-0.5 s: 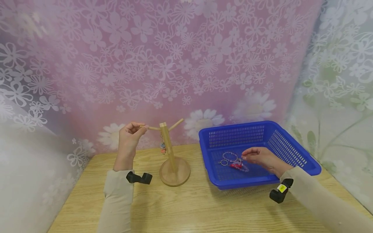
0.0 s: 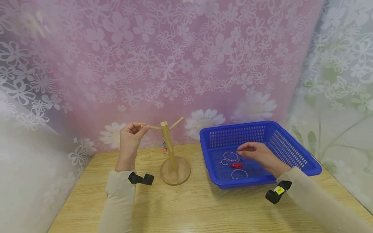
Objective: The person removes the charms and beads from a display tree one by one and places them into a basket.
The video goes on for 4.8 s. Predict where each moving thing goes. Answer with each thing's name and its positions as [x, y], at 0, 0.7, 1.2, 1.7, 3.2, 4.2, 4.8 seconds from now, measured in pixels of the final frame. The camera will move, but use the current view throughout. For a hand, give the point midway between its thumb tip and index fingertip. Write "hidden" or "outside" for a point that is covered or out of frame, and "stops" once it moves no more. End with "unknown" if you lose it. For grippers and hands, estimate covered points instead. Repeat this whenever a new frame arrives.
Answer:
light blue charm keychain: [164, 146] [164, 146] [164, 146] [164, 146] [164, 146] [169, 150] [172, 149]
left hand: [152, 126] [152, 128] [151, 128] [158, 131] [158, 142] [158, 146] [159, 146]
right hand: [241, 151] [209, 153] [193, 159] [180, 159] [176, 158] [174, 150] [175, 149]

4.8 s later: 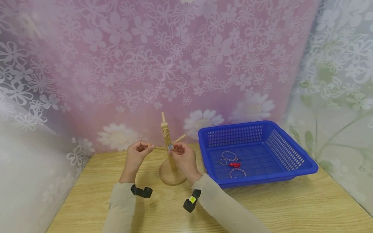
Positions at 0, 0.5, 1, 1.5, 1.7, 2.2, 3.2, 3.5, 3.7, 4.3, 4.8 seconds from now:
light blue charm keychain: [171, 148] [172, 148] [173, 146] [170, 140] [171, 137] [169, 132] [173, 128] [179, 129] [186, 130] [214, 145] [235, 149]
right hand: [174, 148] [175, 150] [177, 147] [174, 142] [175, 139] [172, 134] [177, 130] [184, 131] [191, 132] [219, 146] [239, 150]

